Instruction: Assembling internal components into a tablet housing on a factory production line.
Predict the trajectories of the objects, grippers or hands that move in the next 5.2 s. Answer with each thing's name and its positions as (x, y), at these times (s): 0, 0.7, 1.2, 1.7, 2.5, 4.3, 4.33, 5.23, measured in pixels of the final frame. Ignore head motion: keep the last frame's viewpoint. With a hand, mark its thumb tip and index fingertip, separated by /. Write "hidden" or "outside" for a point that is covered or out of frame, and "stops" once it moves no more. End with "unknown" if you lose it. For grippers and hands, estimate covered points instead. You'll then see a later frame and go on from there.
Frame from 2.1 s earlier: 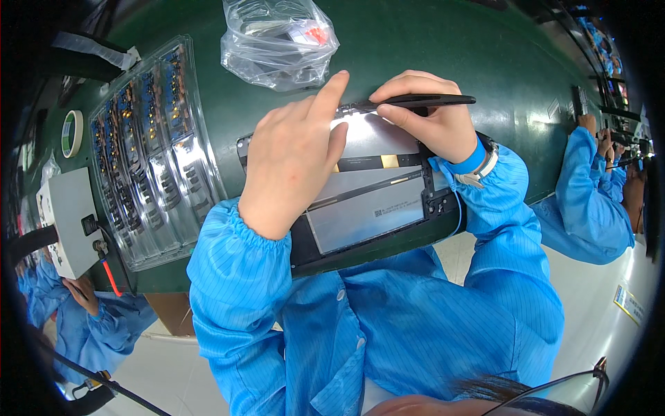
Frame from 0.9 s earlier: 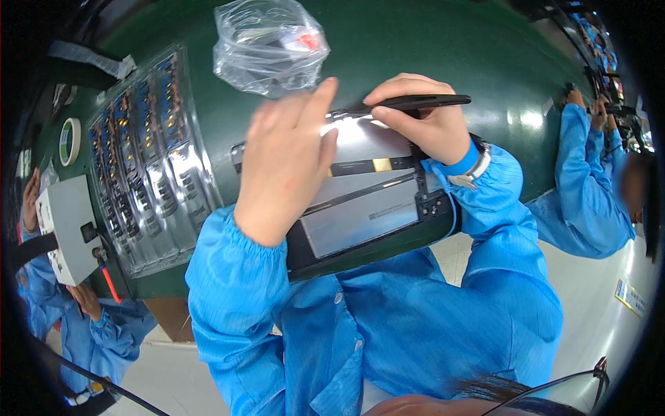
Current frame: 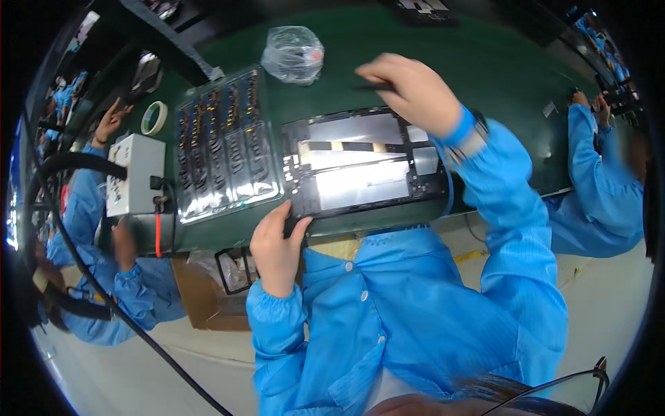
black tweezers: (378, 86) (371, 111) (450, 173) (337, 196) (343, 241) (360, 220) (363, 225) (463, 209)
small circuit board with flex cable: hidden hidden hidden (265, 171) (317, 185) (307, 213) (309, 214) (414, 181)
left hand: (306, 220)/(287, 204) (206, 111)/(206, 104) (212, 102)/(213, 97) (248, 220)/(251, 209) (297, 210)/(298, 194) (301, 222)/(285, 211) (302, 220)/(283, 210) (243, 214)/(244, 205)
right hand: (379, 89)/(365, 72) (368, 114)/(343, 93) (434, 154)/(417, 141) (305, 210)/(285, 206) (326, 213)/(315, 200) (317, 230)/(312, 216) (319, 228)/(314, 214) (418, 191)/(414, 181)

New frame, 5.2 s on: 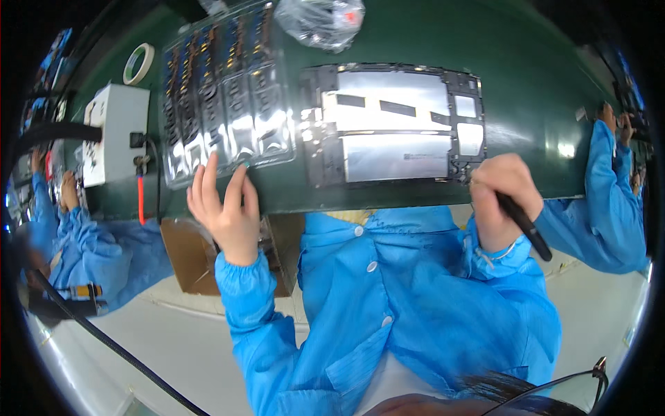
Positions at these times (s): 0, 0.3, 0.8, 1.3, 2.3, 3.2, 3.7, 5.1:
black tweezers: (517, 218) (490, 115) (412, 116) (408, 118) (495, 100) (490, 111) (472, 110) (415, 94)
small circuit board with flex cable: (468, 172) (461, 88) (400, 72) (392, 73) (451, 87) (456, 90) (453, 88) hidden
left hand: (241, 179)/(243, 168) (299, 167)/(283, 112) (376, 92)/(378, 44) (377, 93)/(376, 35) (369, 109)/(398, 74) (364, 110)/(396, 87) (382, 106)/(392, 99) (367, 221)/(386, 194)
right hand: (468, 183)/(471, 174) (475, 92)/(473, 82) (414, 92)/(407, 80) (415, 96)/(403, 77) (473, 96)/(475, 80) (470, 100)/(471, 82) (469, 104)/(468, 83) (425, 90)/(396, 70)

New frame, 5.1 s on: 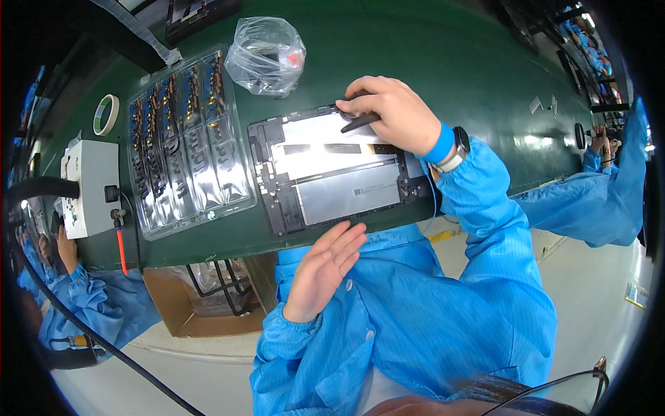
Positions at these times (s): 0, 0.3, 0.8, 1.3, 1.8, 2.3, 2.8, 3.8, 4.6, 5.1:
black tweezers: (363, 122) (367, 139) (498, 84) (434, 99) (390, 114) (379, 147) (381, 127) (383, 91) (352, 108) (358, 101)
open tablet assembly: (341, 168) (348, 185) (514, 149) (432, 184) (329, 184) (330, 166) (408, 61) outside stops
black rectangular mat: (341, 172) (341, 172) (341, 172) (341, 172) (341, 172) (342, 172) (406, 71) outside stops
left hand: (330, 249)/(347, 221) (347, 250)/(363, 240) (447, 205)/(433, 135) (390, 206)/(435, 163) (381, 192)/(391, 189) (286, 250)/(258, 221) (374, 152)/(381, 105) (372, 103)/(370, 78) (373, 102)/(379, 86) (373, 100)/(378, 84)
right hand: (372, 116)/(343, 102) (379, 132)/(347, 119) (441, 79)/(436, 35) (453, 130)/(442, 91) (383, 116)/(357, 92) (386, 123)/(361, 107) (445, 107)/(433, 89) (381, 105)/(382, 92) (374, 122)/(363, 114) (382, 103)/(369, 97)

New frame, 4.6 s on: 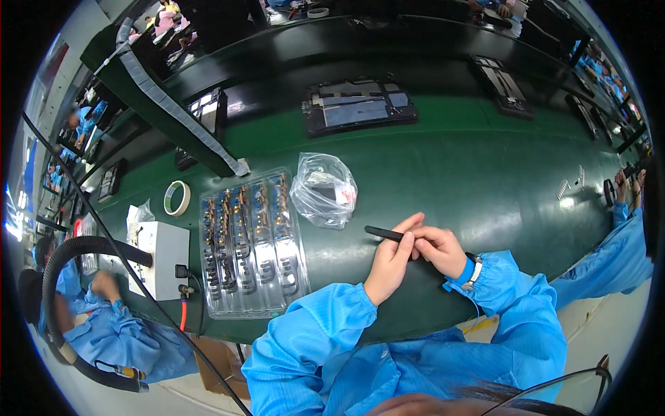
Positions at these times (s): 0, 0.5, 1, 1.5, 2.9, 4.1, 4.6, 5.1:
black tweezers: (395, 235) (399, 230) (394, 234) (394, 234) (391, 232) (400, 225) (401, 225) (421, 230)
left hand: (411, 233)/(418, 215) (411, 231)/(417, 212) (409, 229)/(416, 211) (412, 232)/(415, 210) (409, 231)/(415, 210) (407, 231)/(413, 210) (403, 230)/(405, 204) (419, 242)/(421, 219)
right hand: (413, 246)/(404, 239) (419, 232)/(408, 227) (414, 242)/(409, 229) (418, 237)/(412, 228) (418, 241)/(415, 233) (426, 228)/(414, 235) (422, 235)/(414, 242) (419, 242)/(413, 227)

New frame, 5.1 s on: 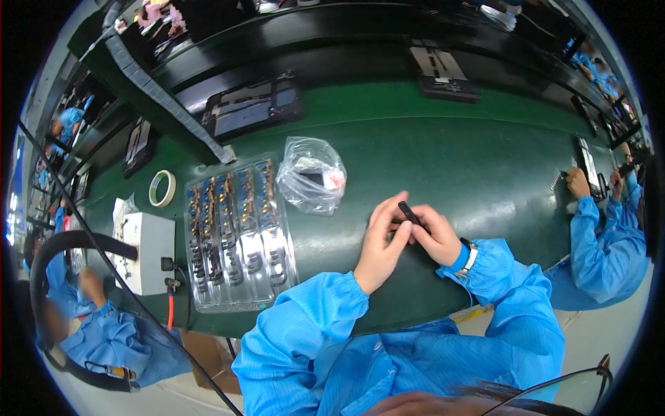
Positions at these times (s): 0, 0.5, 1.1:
open tablet assembly on black mat: (442, 70) (424, 64) (448, 165)
left hand: (409, 228)/(411, 204) (405, 232)/(399, 196) (383, 284)/(349, 240)
right hand: (408, 228)/(402, 213) (443, 98)/(439, 81) (435, 212)/(429, 195)

